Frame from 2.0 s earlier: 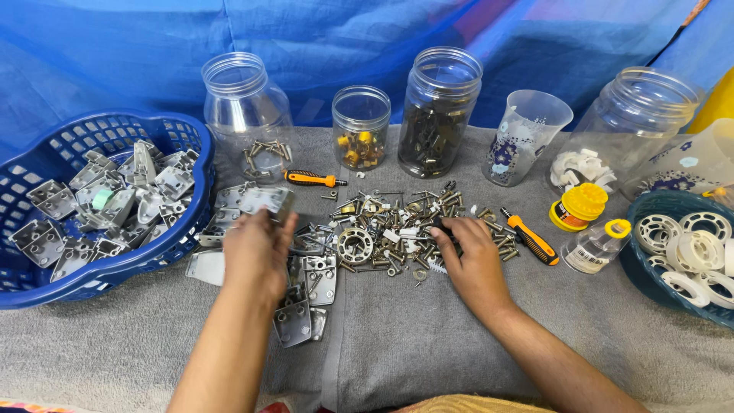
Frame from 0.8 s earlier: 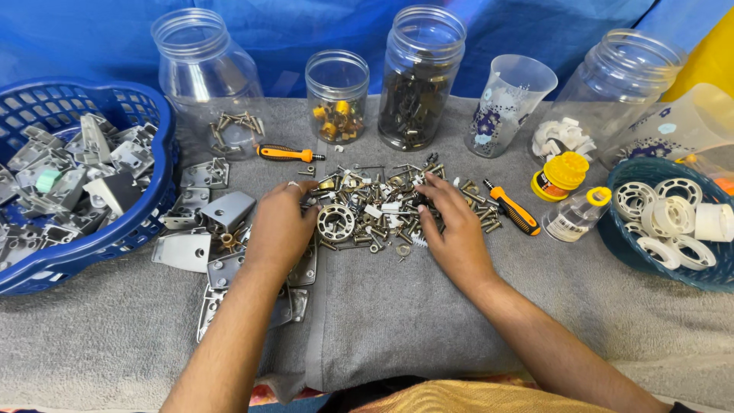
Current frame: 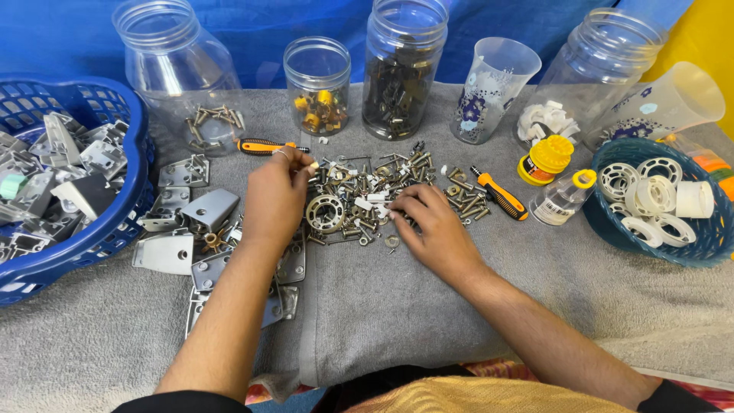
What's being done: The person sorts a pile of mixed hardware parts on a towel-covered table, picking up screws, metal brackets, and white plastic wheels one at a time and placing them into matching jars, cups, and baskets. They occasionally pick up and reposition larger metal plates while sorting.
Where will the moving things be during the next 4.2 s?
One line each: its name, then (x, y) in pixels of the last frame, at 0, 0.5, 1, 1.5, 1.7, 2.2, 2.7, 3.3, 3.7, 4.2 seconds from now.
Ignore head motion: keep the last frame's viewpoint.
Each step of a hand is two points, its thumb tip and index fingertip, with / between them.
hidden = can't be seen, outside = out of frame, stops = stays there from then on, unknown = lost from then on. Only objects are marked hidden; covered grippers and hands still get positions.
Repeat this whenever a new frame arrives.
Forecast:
small cream-coloured fitting: (312, 168) (310, 124) (317, 76) hidden hidden hidden hidden hidden hidden hidden
white plastic wheel: (326, 213) (326, 213) (326, 213) (329, 214) (324, 216) (307, 192) (270, 184) (315, 177) (443, 192) (649, 206)
left hand: (312, 167)/(306, 164) (308, 127)/(306, 120) (316, 78)/(314, 63) (351, 224)/(335, 189) (344, 232)/(331, 192) (296, 179)/(307, 162) (278, 185)/(261, 166) (312, 186)/(307, 171) (436, 197)/(434, 179) (481, 178)/(470, 161)
right hand: (395, 217)/(396, 206) (417, 199)/(413, 189) (432, 188)/(432, 177) (443, 187)/(440, 177) (442, 192)/(438, 178) (449, 193)/(450, 167) (434, 199)/(428, 181) (422, 201)/(421, 186) (460, 201)/(469, 176) (632, 213)/(659, 202)

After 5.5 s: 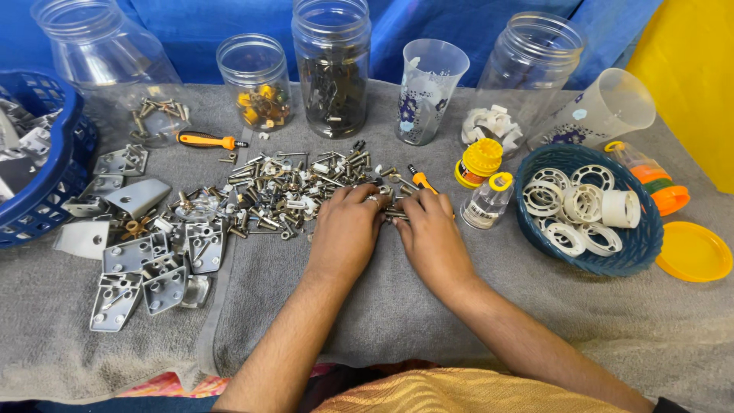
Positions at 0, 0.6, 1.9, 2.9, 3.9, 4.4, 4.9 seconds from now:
metal screw: hidden hidden hidden (334, 160) (341, 159) (328, 153) (306, 175)
left hand: (381, 215)/(387, 198) (348, 194)/(343, 185) (336, 189)/(347, 187) outside outside (219, 101)/(223, 87) (301, 168)/(303, 163)
right hand: (397, 225)/(399, 205) (413, 190)/(412, 183) (352, 191)/(354, 181) (334, 170)/(339, 164) (340, 169)/(345, 163) (329, 165)/(330, 157) (317, 185)/(314, 174)

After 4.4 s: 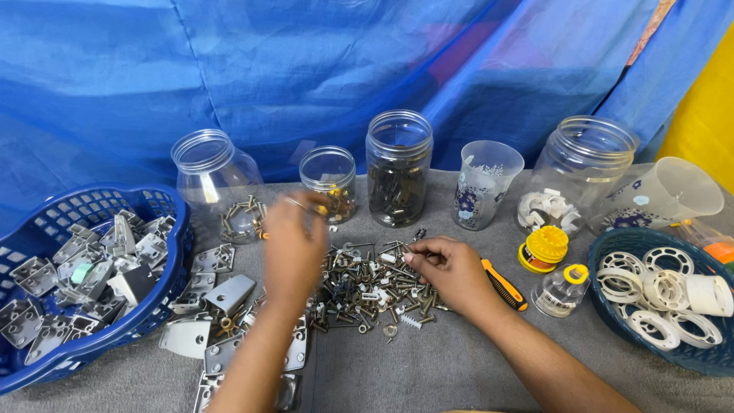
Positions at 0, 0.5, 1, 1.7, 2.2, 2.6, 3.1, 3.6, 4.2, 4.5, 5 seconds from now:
metal screw: (406, 249) (390, 272) (233, 194) hidden hidden hidden hidden hidden hidden hidden hidden
small metal washer: hidden hidden hidden hidden hidden hidden (308, 279) (298, 273) (304, 274) (339, 277) (431, 281)
left hand: (318, 216)/(321, 204) (387, 268)/(386, 262) (231, 192)/(229, 191) (241, 198)/(238, 195) (358, 311)/(353, 289) (353, 312)/(352, 295) (308, 281)/(309, 276) (289, 281)/(301, 279) (300, 274)/(309, 276) (339, 277)/(344, 279) (396, 284)/(401, 280)
right hand: (408, 261)/(407, 252) (399, 281)/(394, 270) (412, 286)/(409, 280) (393, 317)/(395, 291) (395, 316)/(398, 302) (390, 320)/(386, 300) (403, 302)/(404, 292) (411, 294)/(409, 286) (408, 293)/(408, 284) (405, 296)/(407, 285) (434, 283)/(431, 273)

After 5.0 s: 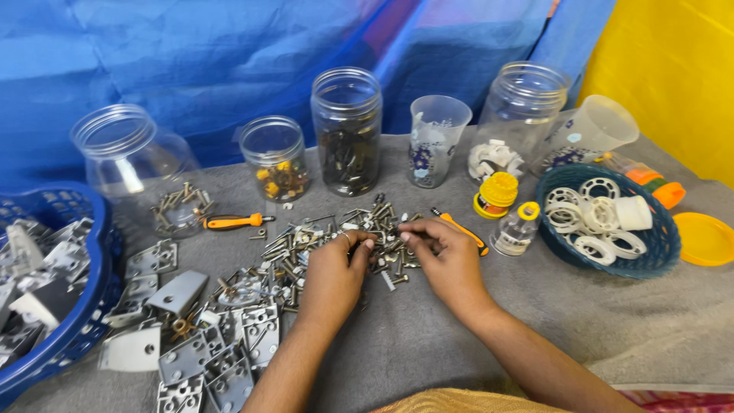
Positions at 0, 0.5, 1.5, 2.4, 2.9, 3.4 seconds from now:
small metal washer: (403, 234) (581, 161) (645, 113) (554, 181) (537, 192) (527, 204)
frosted floral plastic cup: (585, 135) (585, 135) (636, 104) (481, 161) (405, 165) (435, 94)
left hand: (370, 242)/(373, 238) (397, 223)/(398, 217) (406, 231)/(405, 222) (432, 179)/(458, 181) (376, 177)/(374, 179) (433, 74)/(390, 92)
right hand: (405, 236)/(401, 227) (583, 162)/(585, 154) (641, 132)/(640, 121) (558, 208)/(563, 186) (537, 213)/(535, 199) (532, 224)/(528, 211)

